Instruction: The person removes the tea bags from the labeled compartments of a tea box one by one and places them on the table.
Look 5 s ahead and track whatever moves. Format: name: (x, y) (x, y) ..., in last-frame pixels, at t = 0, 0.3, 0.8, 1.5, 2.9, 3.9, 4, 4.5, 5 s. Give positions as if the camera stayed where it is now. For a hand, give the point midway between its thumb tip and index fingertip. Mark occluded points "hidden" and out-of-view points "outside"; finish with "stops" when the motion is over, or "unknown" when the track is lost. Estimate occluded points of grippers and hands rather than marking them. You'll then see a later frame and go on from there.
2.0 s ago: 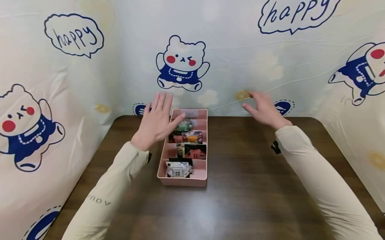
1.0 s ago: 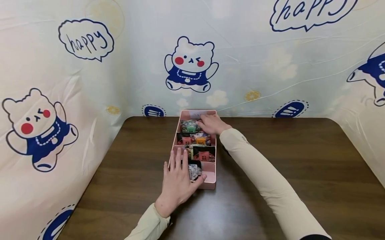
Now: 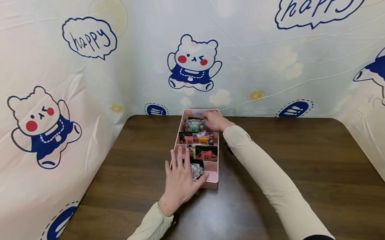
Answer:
black tea bag with orange label: (196, 119) (199, 117) (209, 112) (235, 115) (232, 134) (236, 133) stops
right hand: (197, 120) (202, 119) (210, 107) (235, 107) (234, 123) (196, 125) (196, 125) (193, 126) (193, 128)

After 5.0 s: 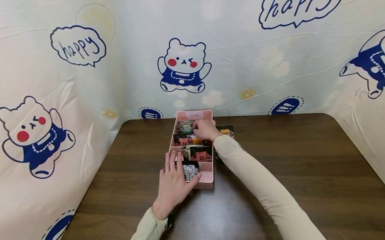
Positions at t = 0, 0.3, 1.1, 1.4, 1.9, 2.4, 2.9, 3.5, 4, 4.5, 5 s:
tea bag with green label: (186, 130) (186, 130) (195, 128) (198, 127) (205, 118) (223, 118) (242, 129) (251, 133) stops
right hand: (187, 130) (187, 130) (197, 126) (201, 125) (208, 114) (225, 115) (245, 124) (253, 126) stops

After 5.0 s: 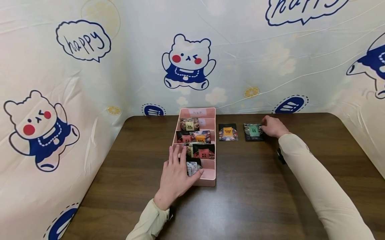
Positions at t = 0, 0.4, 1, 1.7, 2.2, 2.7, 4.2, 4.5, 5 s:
tea bag with pale yellow label: (189, 125) (189, 125) (189, 125) (189, 125) (190, 124) (190, 125) (193, 127) (199, 126) (204, 122)
right hand: (257, 124) (257, 122) (234, 118) (198, 119) (193, 120) (191, 122) (192, 125) (198, 123) (204, 116)

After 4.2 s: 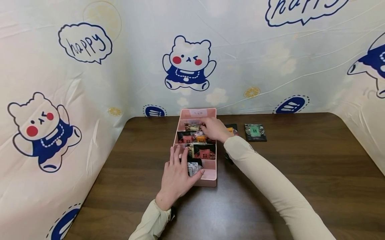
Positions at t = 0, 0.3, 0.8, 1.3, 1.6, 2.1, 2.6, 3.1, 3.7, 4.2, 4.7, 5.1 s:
tea bag with pale yellow label: (194, 127) (199, 127) (204, 123) (210, 117) (222, 119) (250, 124) (271, 130) (284, 132) (281, 133) stops
right hand: (193, 126) (199, 124) (204, 116) (212, 110) (222, 111) (252, 115) (273, 121) (286, 124) stops

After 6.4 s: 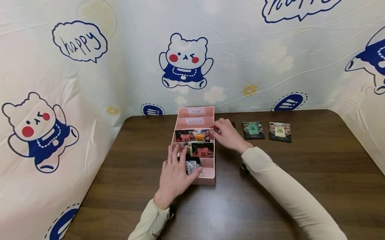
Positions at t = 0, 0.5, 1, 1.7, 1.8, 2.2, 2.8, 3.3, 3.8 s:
purple tea bag with orange label: (200, 136) (200, 136) (200, 136) (201, 137) (201, 137) (200, 136) (203, 134) (206, 127) (217, 125)
right hand: (205, 130) (200, 132) (202, 134) (202, 136) (202, 136) (202, 136) (204, 129) (209, 121) (222, 118)

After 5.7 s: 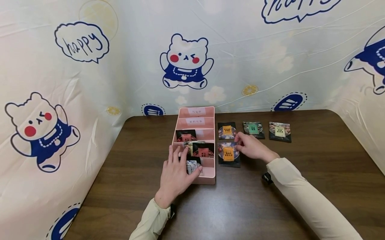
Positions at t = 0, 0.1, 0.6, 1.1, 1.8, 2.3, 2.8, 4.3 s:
black tea bag with red label: (186, 136) (186, 136) (186, 136) (186, 136) (186, 136) (186, 136) (186, 136) (200, 130)
right hand: (230, 145) (230, 146) (230, 146) (230, 147) (220, 132) (192, 132) (187, 132) (201, 122)

